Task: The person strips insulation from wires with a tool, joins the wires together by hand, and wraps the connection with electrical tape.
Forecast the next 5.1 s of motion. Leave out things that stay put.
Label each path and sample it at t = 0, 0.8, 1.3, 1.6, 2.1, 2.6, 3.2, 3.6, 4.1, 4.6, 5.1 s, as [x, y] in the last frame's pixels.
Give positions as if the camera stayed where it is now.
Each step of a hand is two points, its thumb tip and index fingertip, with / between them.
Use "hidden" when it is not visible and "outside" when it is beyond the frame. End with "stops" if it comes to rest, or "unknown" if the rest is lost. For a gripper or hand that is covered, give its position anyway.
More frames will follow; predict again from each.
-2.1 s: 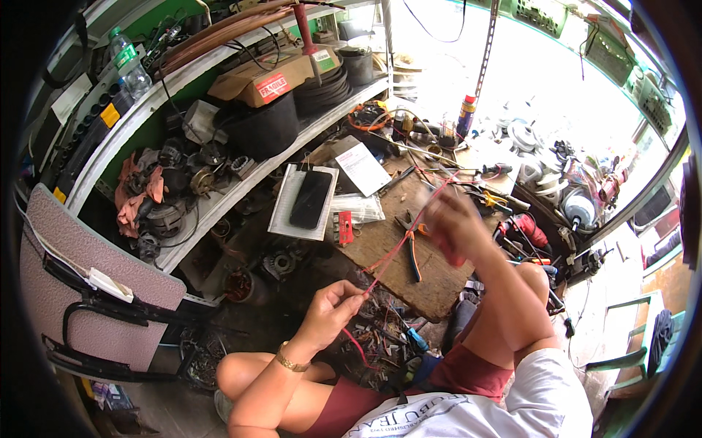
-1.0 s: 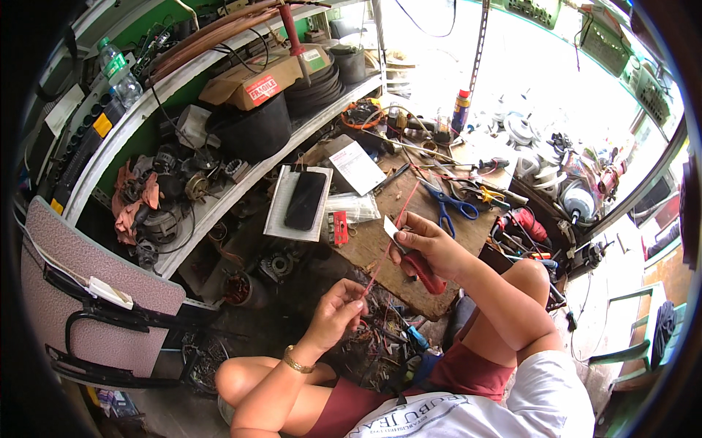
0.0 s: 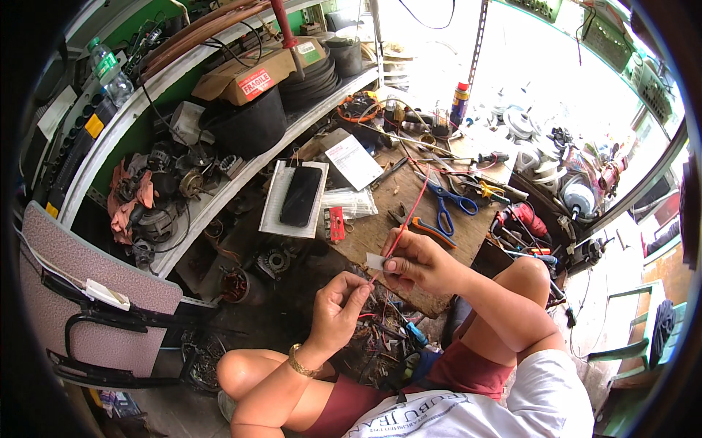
red insulated wire: [386, 256] [377, 275] [380, 272] [377, 276] [353, 289] [374, 279] [382, 246] [385, 243] [385, 249] [385, 257] [383, 264]
red-handled utility knife: [395, 270] [402, 263] [420, 246] [421, 245] [446, 247] [423, 251] [391, 264] [396, 261] [394, 267] [398, 265] [403, 260]
left hand: [368, 286]/[368, 291] [366, 292]/[367, 296] [366, 297]/[366, 301] [364, 301]/[365, 304] [350, 300]/[349, 304] [362, 304]/[367, 302] [368, 271]/[370, 272] [369, 275]/[368, 279] [370, 278]/[370, 280] [373, 278]/[371, 280] [376, 280]/[375, 283]
right hand: [385, 261]/[385, 260] [390, 249]/[391, 252] [405, 231]/[405, 234] [407, 227]/[407, 231] [430, 215]/[422, 223] [403, 219]/[389, 229] [380, 257]/[374, 254] [384, 250]/[381, 251] [382, 260]/[380, 256] [388, 255]/[387, 253] [393, 247]/[392, 244]

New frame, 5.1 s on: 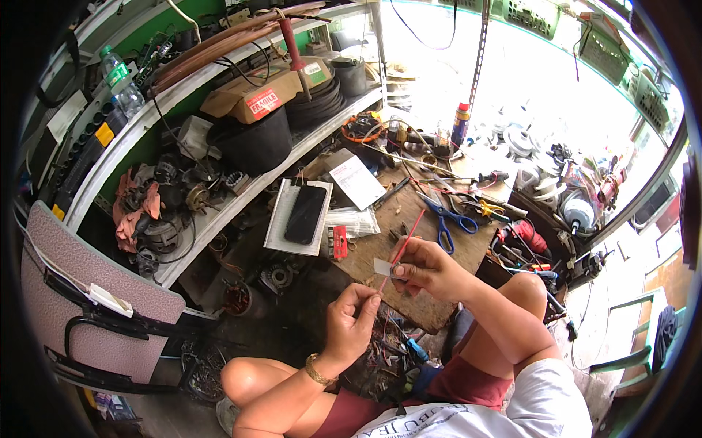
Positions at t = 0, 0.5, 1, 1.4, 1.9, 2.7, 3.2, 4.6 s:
red insulated wire: [385, 281] [389, 288] [390, 294] [387, 307] [390, 328] [372, 299] [384, 306] [403, 274]
red-handled utility knife: [404, 277] [412, 273] [423, 266] [423, 273] [501, 225] [429, 280] [431, 282] [414, 289]
left hand: [378, 296]/[376, 300] [380, 302]/[381, 306] [379, 311]/[380, 315] [378, 324]/[378, 327] [372, 337]/[372, 342] [365, 315]/[366, 318] [374, 321]/[375, 322] [391, 297]/[393, 298]
right hand: [394, 265]/[393, 262] [404, 264]/[403, 261] [416, 258]/[412, 255] [416, 265]/[413, 263] [463, 204]/[458, 197] [424, 248]/[408, 250] [422, 250]/[411, 249] [407, 278]/[403, 275]

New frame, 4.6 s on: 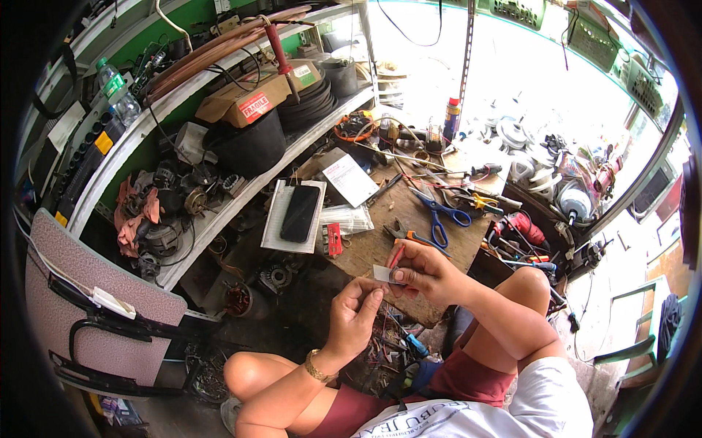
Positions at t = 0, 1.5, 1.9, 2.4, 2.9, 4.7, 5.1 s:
red insulated wire: [391, 266] [384, 270] [384, 275] [375, 293] [361, 292] [358, 280] [369, 279]
red-handled utility knife: [401, 280] [401, 287] [394, 289] [396, 285] [452, 235] [394, 267] [383, 280]
left hand: [380, 290]/[383, 291] [370, 298]/[373, 300] [368, 299]/[367, 298] [368, 301]/[366, 301] [356, 304]/[357, 305] [353, 277]/[357, 276] [361, 278]/[363, 274]
right hand: [393, 270]/[390, 267] [395, 278]/[387, 264] [385, 282]/[386, 275] [387, 276]/[386, 272] [435, 215]/[429, 199] [375, 276]/[376, 248] [371, 288]/[375, 264]

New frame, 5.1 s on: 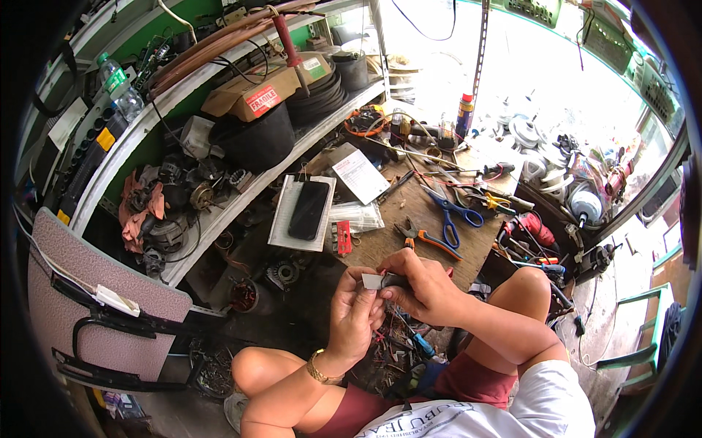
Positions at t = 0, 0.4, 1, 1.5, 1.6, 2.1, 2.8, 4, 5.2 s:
red insulated wire: [381, 283] [383, 291] [393, 308] [372, 281] [376, 279] [383, 279] [383, 300] [378, 278] [368, 300]
red-handled utility knife: [395, 284] [399, 281] [471, 216] hidden hidden hidden hidden [442, 271] [442, 271]
left hand: [373, 282]/[375, 278] [374, 287]/[374, 286] [378, 303]/[383, 299] [365, 288]/[369, 287] [369, 287]/[371, 286] [377, 283]/[379, 285] [375, 277]/[375, 274] [375, 279]/[372, 277] [356, 275]/[354, 270]
right hand: [382, 292]/[388, 267] [386, 290]/[391, 271] [449, 203]/[449, 187] [413, 242]/[411, 228] [401, 257]/[398, 248] [389, 271]/[391, 267] [389, 277]/[390, 270] [385, 279]/[387, 275] [418, 241]/[424, 236]

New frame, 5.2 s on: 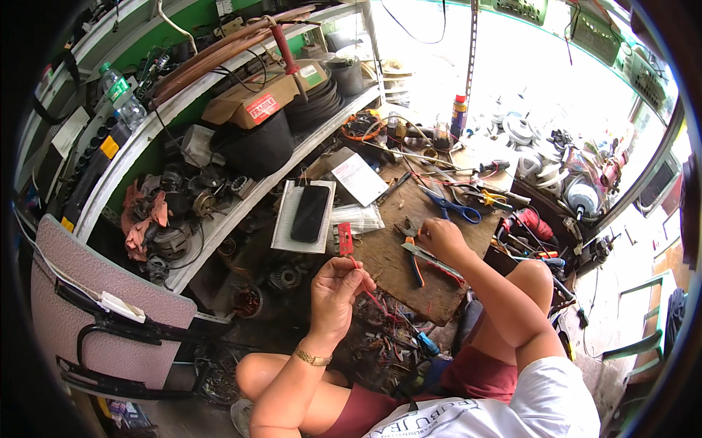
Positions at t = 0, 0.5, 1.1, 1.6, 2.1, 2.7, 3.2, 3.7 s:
red insulated wire: [371, 296] [357, 263] [377, 268] [374, 274] [374, 273] [376, 275] [366, 265] [371, 271]
red-handled utility knife: [437, 264] [418, 250] [394, 267] [387, 275] [386, 273] [385, 275] [390, 270] [388, 276]
left hand: [358, 271]/[356, 267] [359, 271]/[356, 269] [376, 273]/[370, 277] [370, 276]/[362, 282] [373, 277]/[366, 280] [376, 276]/[366, 281] [368, 271]/[363, 273] [371, 277]/[363, 283]
right hand: [417, 240]/[423, 235] [408, 251]/[411, 234] [388, 282]/[384, 256] [382, 284]/[383, 266] [382, 286]/[384, 261] [385, 278]/[374, 267] [393, 271]/[385, 246] [385, 289]/[379, 261]

